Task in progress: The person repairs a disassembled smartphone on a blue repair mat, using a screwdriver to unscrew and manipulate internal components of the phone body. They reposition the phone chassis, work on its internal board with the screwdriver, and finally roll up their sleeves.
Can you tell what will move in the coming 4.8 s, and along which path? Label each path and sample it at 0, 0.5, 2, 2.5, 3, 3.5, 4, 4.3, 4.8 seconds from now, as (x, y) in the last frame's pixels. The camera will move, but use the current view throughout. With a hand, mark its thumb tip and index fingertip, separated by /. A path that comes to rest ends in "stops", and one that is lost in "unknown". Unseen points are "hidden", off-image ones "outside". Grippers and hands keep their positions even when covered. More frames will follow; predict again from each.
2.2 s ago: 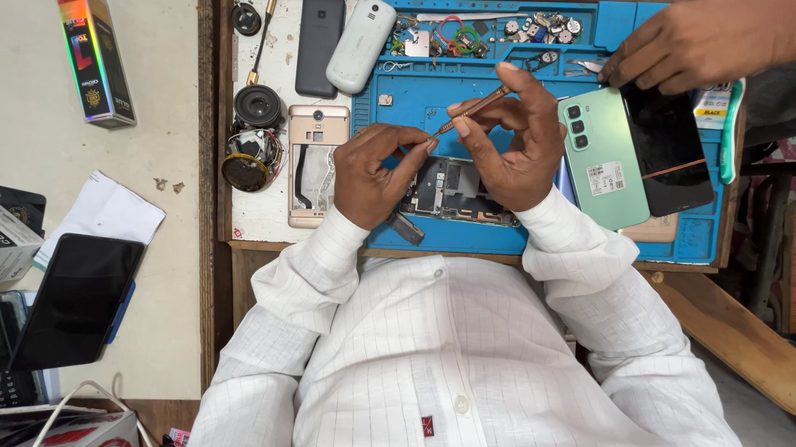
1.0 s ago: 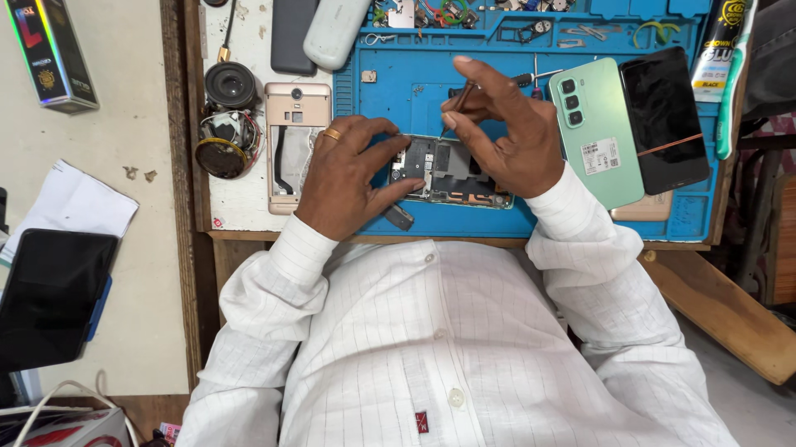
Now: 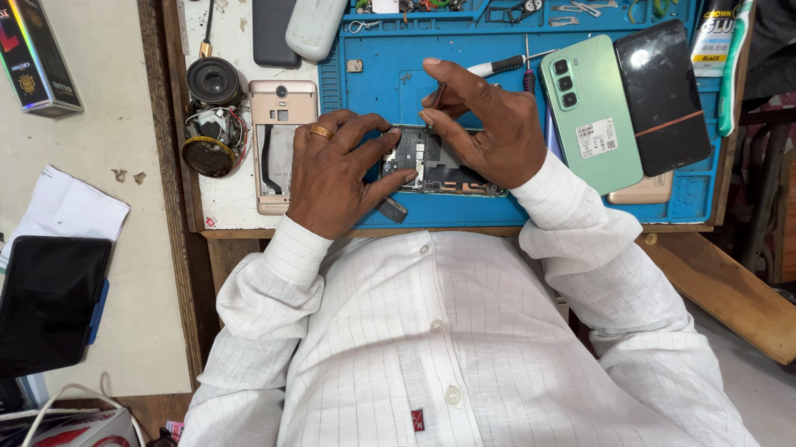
copper precision screwdriver: (437, 99) (434, 101) (428, 107) (437, 89) (446, 78) (446, 77) (444, 80) (448, 78) (443, 90)
left hand: (412, 178)/(392, 139) (413, 179)/(393, 138) (413, 170)/(397, 132) (410, 172)/(394, 135) (412, 173)/(394, 135) (410, 174)/(393, 136) (410, 174)/(393, 137) (410, 174)/(393, 136) (423, 153)/(407, 135)
right hand: (422, 117)/(432, 62) (420, 115)/(427, 64) (424, 126)/(420, 72) (424, 115)/(434, 50) (432, 104)/(449, 34) (430, 99)/(449, 32) (429, 102)/(446, 31) (432, 106)/(454, 30) (435, 117)/(454, 39)

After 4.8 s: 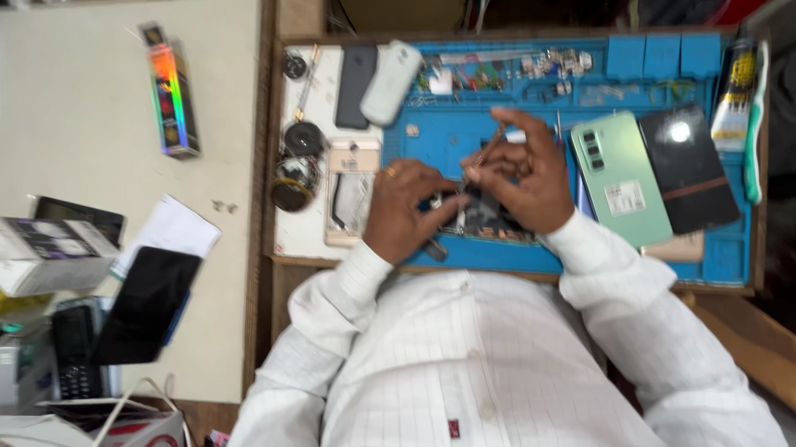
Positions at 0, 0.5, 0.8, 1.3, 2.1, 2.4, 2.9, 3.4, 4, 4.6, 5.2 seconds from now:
copper precision screwdriver: (485, 153) (478, 155) (478, 161) (485, 155) (487, 157) (488, 156) (485, 160) (485, 150) (474, 152) (465, 158) (458, 159)
left hand: (464, 206)/(451, 189) (457, 195)/(450, 187) (457, 195)/(448, 188) (463, 202)/(450, 187) (458, 196)/(450, 190) (455, 195)/(449, 189) (456, 197)/(450, 191) (449, 207)/(432, 184) (452, 215)/(442, 195) stops
right hand: (477, 175)/(496, 113) (471, 174)/(488, 119) (470, 179)/(488, 126) (472, 175)/(499, 118) (472, 175)/(501, 123) (473, 174)/(502, 119) (471, 176)/(498, 125) (476, 161)/(498, 114) (467, 164)/(482, 122) (456, 171)/(466, 127) (452, 174)/(453, 127)

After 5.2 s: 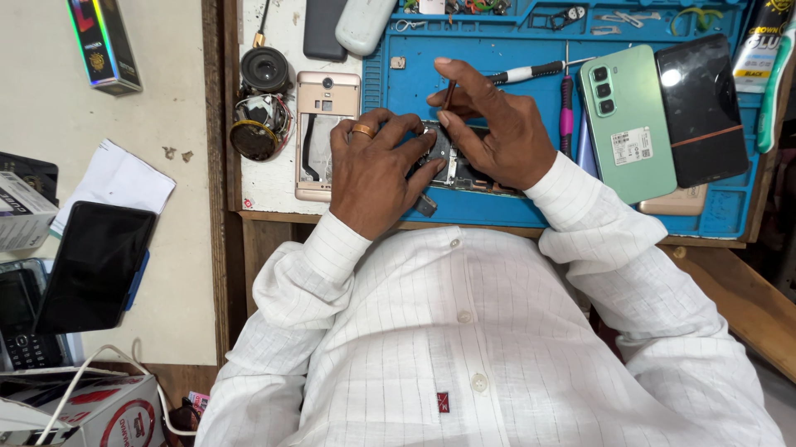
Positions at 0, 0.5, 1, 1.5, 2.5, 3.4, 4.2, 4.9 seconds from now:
copper precision screwdriver: (448, 99) (437, 106) (430, 111) (415, 121) (428, 112) (423, 115) (427, 111) (434, 101)
opened smartphone chassis: (468, 160) (462, 163) (451, 157) (450, 157) (451, 155) (450, 155) (451, 156) (457, 157)
left hand: (441, 167)/(430, 141) (436, 166)/(429, 137) (437, 180)/(421, 133) stops
right hand: (440, 117)/(444, 59) (434, 125)/(431, 66) (422, 121)/(418, 80) (419, 128)/(408, 93) (422, 126)/(424, 89) (421, 127)/(422, 97) (421, 123)/(429, 90) (428, 122)/(441, 68)

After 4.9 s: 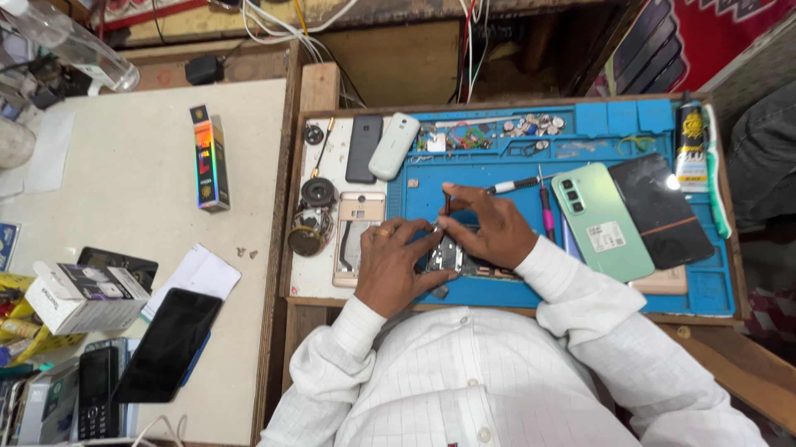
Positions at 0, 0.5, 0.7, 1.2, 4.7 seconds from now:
right hand: (443, 225)/(449, 185) (441, 220)/(455, 179) (452, 220)/(457, 180) (437, 224)/(443, 188) (447, 231)/(445, 204)

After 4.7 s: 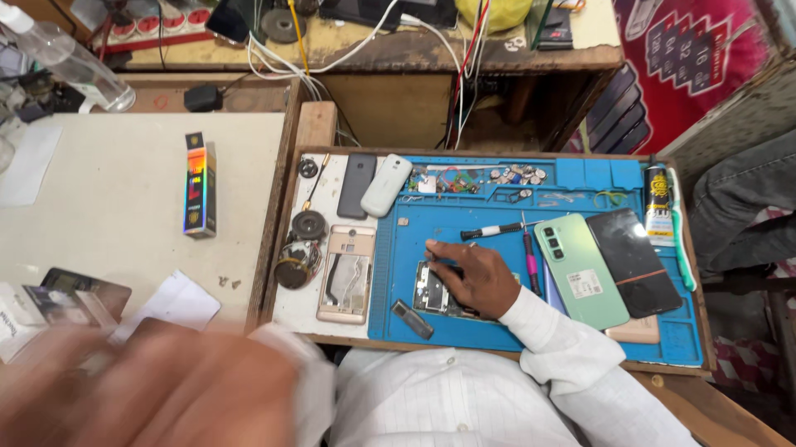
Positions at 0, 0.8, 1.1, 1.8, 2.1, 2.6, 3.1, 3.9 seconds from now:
copper precision screwdriver: (433, 257) (426, 257) (466, 223) (480, 211) (480, 212) (484, 215) (487, 211) (459, 235)
right hand: (432, 269)/(432, 243) (428, 263)/(430, 242) (456, 236)/(479, 199) (475, 215)/(491, 193) (472, 220)/(485, 197) (481, 215)/(492, 191) (481, 215)/(498, 184) (462, 233)/(467, 206)

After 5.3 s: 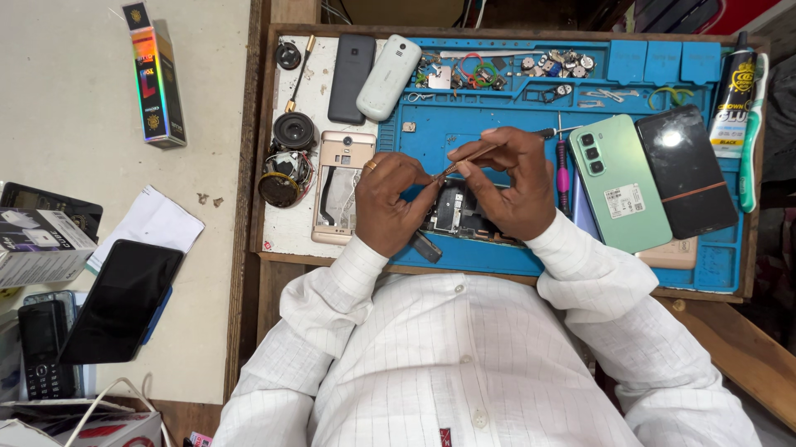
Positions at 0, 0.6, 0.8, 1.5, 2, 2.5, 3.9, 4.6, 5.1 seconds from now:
copper precision screwdriver: (468, 160) (466, 157) (470, 151) (482, 143) (477, 145) (469, 156) (467, 157) (466, 160) (463, 164)
left hand: (436, 184)/(424, 185) (437, 182)/(426, 182) (441, 182)/(429, 181) (449, 205)/(444, 195) (448, 207)/(444, 196) (449, 206)/(445, 195) stops
right hand: (464, 167)/(486, 134) (455, 172)/(488, 114) (459, 167)/(495, 106) (469, 165)/(489, 100) (465, 168)/(480, 107) (461, 177)/(465, 123) (462, 179)/(460, 126) (463, 176)/(458, 132) (452, 181)/(454, 134)

